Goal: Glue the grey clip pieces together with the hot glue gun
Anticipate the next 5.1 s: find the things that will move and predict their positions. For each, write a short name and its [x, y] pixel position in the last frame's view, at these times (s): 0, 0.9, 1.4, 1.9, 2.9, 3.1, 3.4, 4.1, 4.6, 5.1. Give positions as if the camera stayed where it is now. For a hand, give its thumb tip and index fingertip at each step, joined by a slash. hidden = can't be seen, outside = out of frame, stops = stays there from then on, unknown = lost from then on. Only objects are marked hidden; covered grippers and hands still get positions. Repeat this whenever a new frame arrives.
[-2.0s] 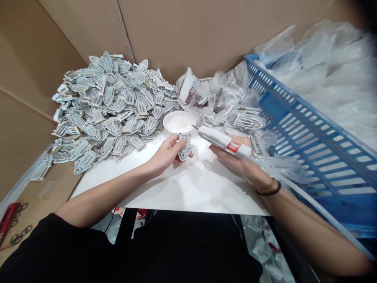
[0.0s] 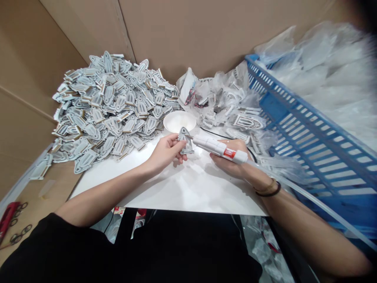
white hot glue gun: [220, 148] [220, 147] [223, 145] [226, 142] [233, 133] [247, 126] [248, 124] [255, 121] [251, 123] [247, 125]
grey clip piece: [186, 141] [185, 141] [188, 143] [127, 78] hidden hidden hidden hidden hidden hidden
small clear plastic bag: hidden hidden hidden hidden hidden hidden [212, 110] [210, 108] [183, 137] [181, 165]
left hand: [191, 141]/[188, 145] [190, 141]/[187, 145] [192, 143]/[190, 146] [122, 84]/[123, 86] [181, 123]/[181, 124] [194, 113]/[195, 112] [209, 112]/[207, 109] [206, 94]/[211, 95] [187, 113]/[187, 117] [174, 143]/[174, 145]
right hand: [210, 155]/[224, 160] [210, 154]/[224, 160] [212, 150]/[223, 157] [215, 147]/[233, 156] [220, 137]/[228, 148] [228, 130]/[229, 138] [230, 129]/[229, 136] [235, 126]/[231, 132] [231, 128]/[230, 137] [230, 130]/[228, 138]

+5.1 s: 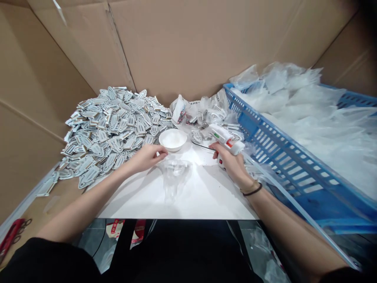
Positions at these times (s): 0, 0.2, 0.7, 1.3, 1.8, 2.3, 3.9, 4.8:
white hot glue gun: [225, 139] [224, 140] [224, 139] [209, 135] [261, 112] [341, 77] [209, 145] [217, 138]
small clear plastic bag: [175, 176] [180, 180] [179, 167] [179, 164] hidden hidden hidden hidden
grey clip piece: hidden hidden hidden hidden [186, 171] [178, 175] stops
left hand: [168, 157]/[169, 158] [176, 166]/[175, 168] [176, 150]/[173, 155] [176, 146]/[176, 147] [186, 170]/[185, 164] [174, 159]/[178, 156] [179, 143]/[178, 143] [172, 139]/[174, 139]
right hand: [213, 144]/[213, 150] [212, 145]/[211, 151] [210, 144]/[210, 151] [193, 138]/[190, 142] unknown

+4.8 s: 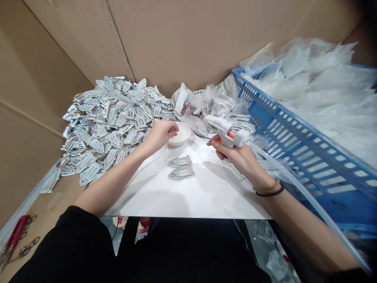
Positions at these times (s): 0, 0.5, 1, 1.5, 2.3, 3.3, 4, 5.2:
white hot glue gun: [225, 131] [226, 133] [225, 135] [225, 134] [221, 136] stops
grey clip piece: [180, 162] [180, 162] [180, 162] [180, 162] [185, 162] [182, 154] [179, 153] [184, 155]
left hand: [174, 133]/[177, 132] [183, 153]/[183, 156] [187, 158]/[182, 157] [183, 155]/[181, 157] [185, 162]/[184, 157] [184, 152]/[185, 149] [183, 153]/[185, 149] [186, 153]/[191, 150]

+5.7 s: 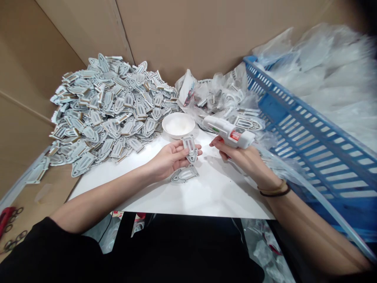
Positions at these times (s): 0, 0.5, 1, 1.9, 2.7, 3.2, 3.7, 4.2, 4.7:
white hot glue gun: [227, 132] [227, 132] [228, 132] [227, 132] [224, 140] [221, 146] stops
grey clip piece: [190, 149] [186, 150] [184, 150] [185, 154] [188, 152] [183, 146] stops
left hand: [191, 150]/[195, 144] [188, 150]/[190, 146] [192, 149]/[189, 144] [188, 147]/[190, 145] [193, 153]/[188, 145] [188, 145]/[185, 141] [190, 150]/[185, 143] [187, 151]/[189, 145] [189, 151]/[189, 146]
right hand: [213, 142]/[214, 147] [213, 142]/[215, 148] [213, 142]/[215, 148] [212, 142]/[215, 147] [206, 149]/[206, 150] [204, 155]/[216, 165] stops

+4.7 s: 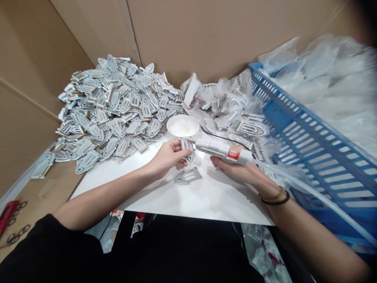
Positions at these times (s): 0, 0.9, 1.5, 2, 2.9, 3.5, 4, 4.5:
white hot glue gun: [224, 150] [225, 148] [234, 142] [232, 142] [227, 148] [231, 146] [239, 143] [238, 140]
grey clip piece: [188, 150] [187, 147] [190, 145] [183, 140] [189, 144] [189, 144] [184, 152] [106, 63]
left hand: [193, 153]/[194, 148] [191, 150]/[193, 148] [194, 150]/[194, 146] [189, 138]/[183, 138] [195, 144]/[191, 144] [194, 143]/[190, 147] [186, 156]/[185, 155] [105, 60]/[103, 55]
right hand: [208, 157]/[219, 166] [209, 156]/[221, 165] [215, 146]/[219, 156] [213, 149]/[218, 157] [211, 157]/[222, 166] [212, 154]/[220, 162] [218, 151]/[219, 160] [219, 147]/[221, 157]

